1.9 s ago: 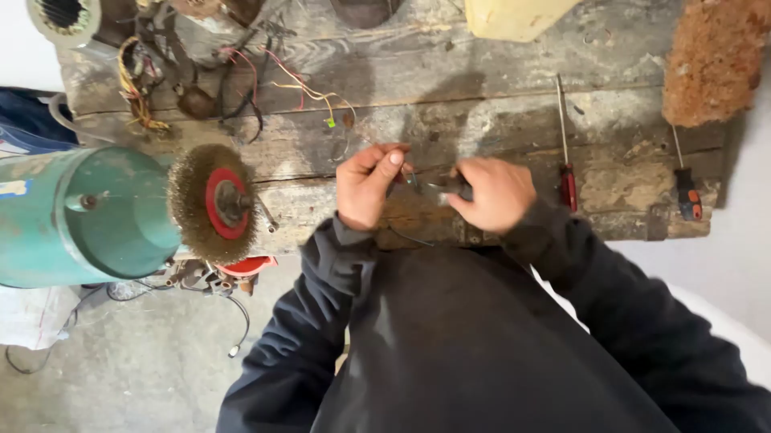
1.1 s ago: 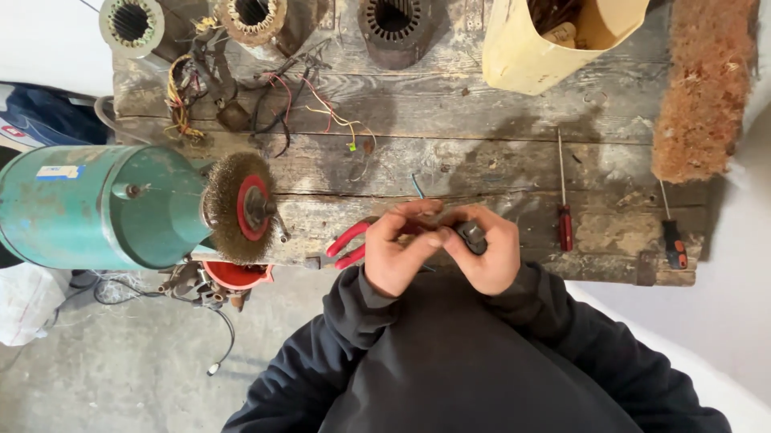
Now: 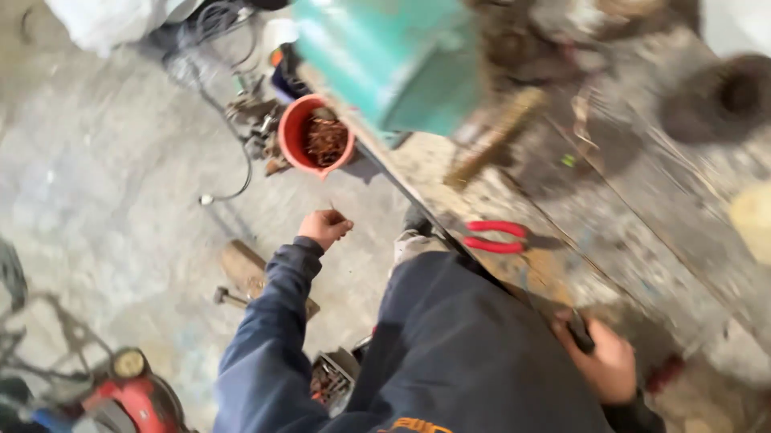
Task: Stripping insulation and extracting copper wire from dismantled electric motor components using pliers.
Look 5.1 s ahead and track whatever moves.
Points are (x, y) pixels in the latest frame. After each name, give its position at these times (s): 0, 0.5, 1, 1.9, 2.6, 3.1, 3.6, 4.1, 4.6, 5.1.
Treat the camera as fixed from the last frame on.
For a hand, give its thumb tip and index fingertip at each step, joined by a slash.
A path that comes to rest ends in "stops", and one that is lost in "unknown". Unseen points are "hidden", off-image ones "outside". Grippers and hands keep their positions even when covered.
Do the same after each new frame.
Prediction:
black and red cutting pliers: (578, 331) hidden hidden (664, 404) outside outside outside (623, 383) (638, 397) (641, 401)
bare copper wire strand: (334, 210) (293, 161) hidden hidden hidden hidden hidden hidden hidden hidden
blue insulated copper wire: hidden hidden hidden hidden (599, 348) (636, 389) (656, 399) (669, 397) (647, 407) (647, 420)
left hand: (352, 224)/(349, 225) (304, 171)/(300, 182) (432, 250)/(432, 248) (551, 303)/(557, 298) (602, 348)/(601, 337) (610, 377)/(618, 385) (633, 388)/(632, 384) (660, 404)/(652, 404) (653, 417)/(648, 410) (649, 423)/(650, 415)

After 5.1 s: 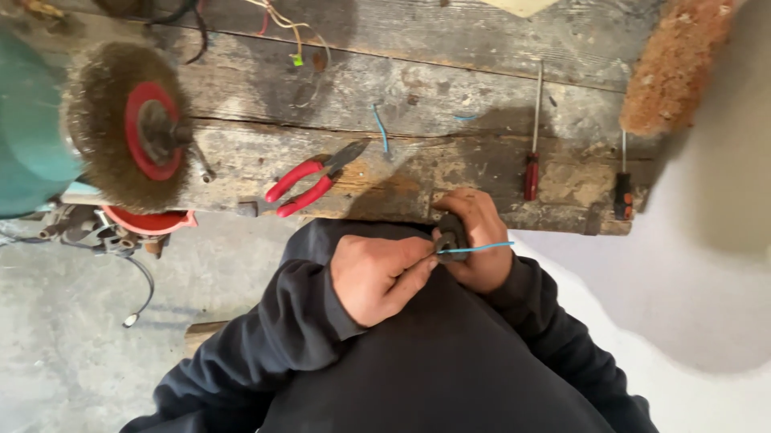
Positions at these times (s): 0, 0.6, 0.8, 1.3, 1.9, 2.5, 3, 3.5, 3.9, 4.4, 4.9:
red-handled pliers: (316, 178) (316, 178) (316, 178) (316, 178) (316, 178) (316, 178) (316, 178) (332, 181) (325, 176) (348, 237) (409, 228)
black and red cutting pliers: (451, 237) (452, 245) (450, 245) (450, 254) (452, 257) (453, 257) (444, 247) (499, 220) (494, 210) (484, 196) (466, 194)
blue insulated copper wire: (460, 250) (457, 265) (460, 281) (459, 286) (468, 286) (470, 284) (457, 283) (505, 205) (502, 189) (488, 178) (454, 182)
left hand: (431, 268)/(433, 257) (427, 270)/(427, 259) (429, 284)/(430, 282) (430, 290)/(433, 293) (432, 284)/(437, 277) (427, 280)/(440, 270) (426, 287)/(424, 287) (361, 219)/(347, 174) (333, 196)/(308, 158) (367, 271)/(375, 229) (412, 268)/(421, 210)
right hand: (435, 233)/(441, 200) (426, 238)/(453, 220) (426, 235)/(440, 202) (420, 241)/(441, 217) (425, 251)/(443, 202) (421, 246)/(445, 225) (414, 244)/(430, 197) (464, 233)/(466, 221) (468, 211)/(471, 212) (464, 192)/(486, 174) (451, 197)/(476, 166)

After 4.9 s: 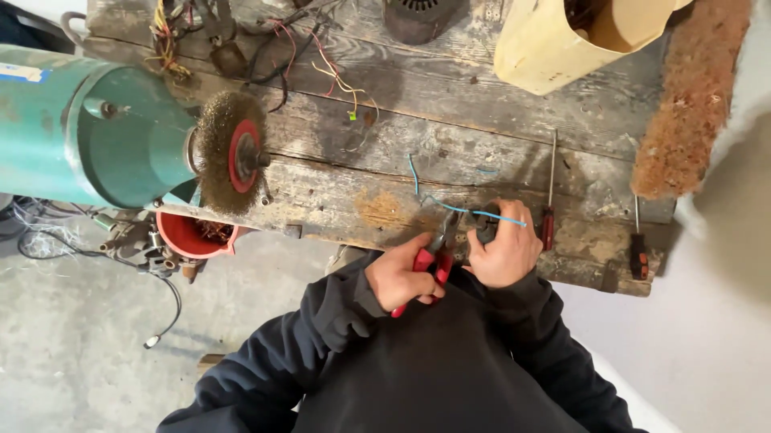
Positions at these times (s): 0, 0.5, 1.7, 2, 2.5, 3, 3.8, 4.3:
red-handled pliers: (432, 256) (430, 256) (406, 328) (348, 301) (395, 331) (392, 320) (391, 310) (390, 317)
black and red cutting pliers: (485, 224) (481, 222) (484, 312) (570, 298) (445, 314) (445, 313) (454, 301) (457, 314)
blue insulated copper wire: (475, 213) (470, 210) (457, 303) (373, 257) (416, 336) (418, 335) (430, 325) (436, 321)
left hand: (434, 286)/(444, 238) (431, 286)/(443, 246) (414, 363)/(423, 324) (365, 312)/(356, 277) (405, 317)/(399, 290) (407, 316)/(393, 284) (394, 307)/(394, 271) (388, 322)/(396, 284)
right hand: (471, 226)/(494, 200) (469, 225)/(492, 200) (482, 319)/(500, 298) (530, 293)/(544, 278) (437, 329)/(425, 285) (431, 333)/(412, 289) (436, 328)/(414, 279) (427, 331)/(428, 303)

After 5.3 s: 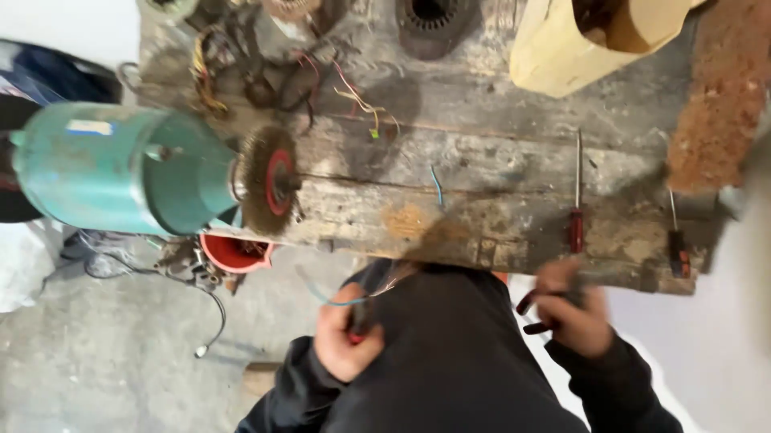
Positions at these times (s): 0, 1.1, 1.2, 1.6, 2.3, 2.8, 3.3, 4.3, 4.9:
red-handled pliers: (358, 321) (393, 315) (398, 315) (401, 299) (421, 290) (422, 287) (422, 287) (429, 280) (441, 306)
black and red cutting pliers: (557, 307) (483, 226) stops
blue insulated copper wire: (355, 300) (405, 313) (412, 315) (420, 287) (439, 249) (441, 245) (438, 245) (460, 240) (489, 297)
left hand: (368, 326)/(350, 325) (394, 315)/(392, 297) (399, 316)/(398, 296) (405, 305)/(406, 283) (421, 312)/(427, 268) (422, 309)/(427, 269) (420, 308)/(425, 274) (428, 300)/(420, 279) (426, 317)/(428, 299)
right hand: (540, 301)/(555, 288) (470, 247)/(464, 213) (470, 245)/(466, 212) (512, 253)/(521, 231) (463, 272)/(464, 263) (458, 271)/(464, 264) (457, 271)/(465, 265) (465, 291)/(470, 284) (471, 291)/(475, 278)

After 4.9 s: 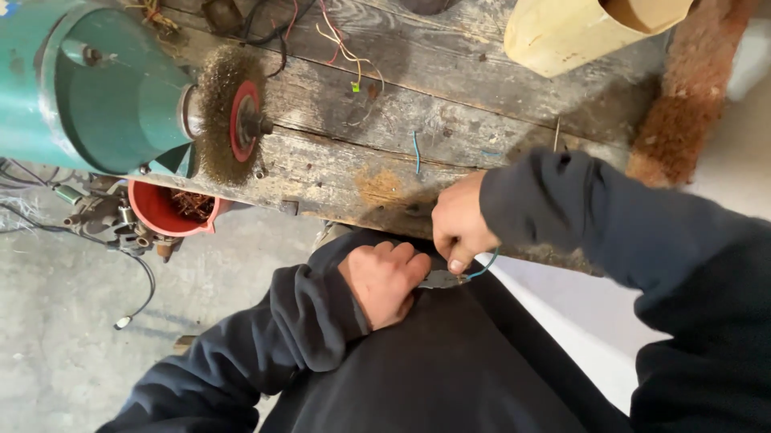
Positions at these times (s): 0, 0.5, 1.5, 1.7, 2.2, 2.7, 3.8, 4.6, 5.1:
red-handled pliers: (428, 280) (407, 270) (417, 288) (415, 289) (417, 293) (411, 303) (424, 313) (431, 310) (410, 276)
black and red cutting pliers: (471, 205) (471, 205) (497, 270) (487, 274) (478, 288) (470, 292) (472, 309) (485, 309) (478, 283)
blue insulated copper wire: (477, 272) (431, 227) (466, 260) (468, 262) (472, 273) (466, 278) (497, 303) (505, 303) (488, 273)
left hand: (411, 292)/(414, 272) (404, 288)/(405, 271) (399, 312)/(399, 288) (393, 309)/(396, 288) (394, 308)/(399, 291) (388, 314)/(392, 299) (390, 314)/(385, 305) (392, 314)/(389, 300) (379, 296)/(398, 265)
right hand: (458, 265)/(462, 253) (512, 126)/(488, 120) (514, 290)/(497, 267) (513, 287)/(490, 254) (505, 290)/(476, 258) (485, 285)/(463, 255) (450, 329)/(459, 302) (462, 322)/(471, 302) (455, 296)/(463, 277)

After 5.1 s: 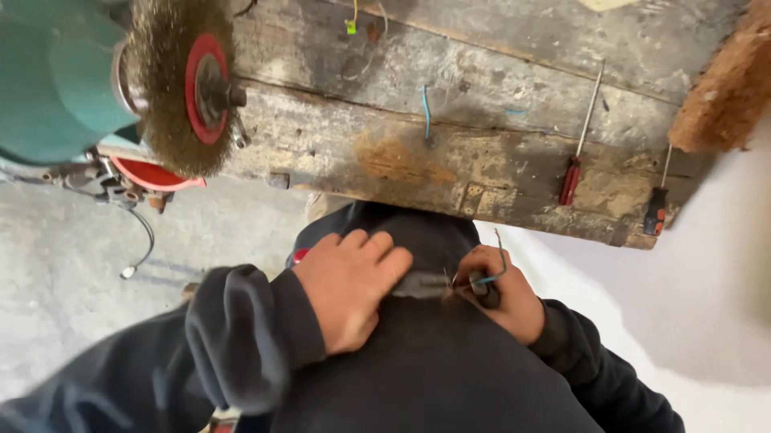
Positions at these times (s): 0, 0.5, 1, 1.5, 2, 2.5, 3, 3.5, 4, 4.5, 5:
red-handled pliers: (404, 284) (391, 135) (400, 139) stops
black and red cutting pliers: (482, 289) (487, 231) (473, 221) (470, 221) (472, 222) (467, 222) (458, 211) (478, 193) (477, 181) (477, 181) hidden
blue insulated copper wire: (494, 275) (495, 225) (501, 211) (497, 205) (494, 205) (484, 201) (462, 197) (454, 216) (460, 236) (352, 221) (178, 219)
left hand: (368, 305)/(391, 270) (410, 173)/(420, 111) (484, 225)/(485, 213) (473, 215)/(479, 203) (471, 217)/(474, 212) (466, 213)/(467, 208) (458, 205)/(461, 201) (444, 219)/(445, 218) (450, 239)/(448, 243) (345, 230)/(348, 229) (178, 226)/(182, 223)
right hand: (455, 298)/(465, 279) (468, 264)/(481, 249) (461, 247)/(468, 226) (463, 244)/(475, 202) (460, 239)/(467, 212) (454, 234)/(464, 218) (446, 221)/(462, 212) (473, 216)/(483, 180) (469, 243)/(478, 233) (464, 206)/(469, 181) (461, 217)/(455, 199)

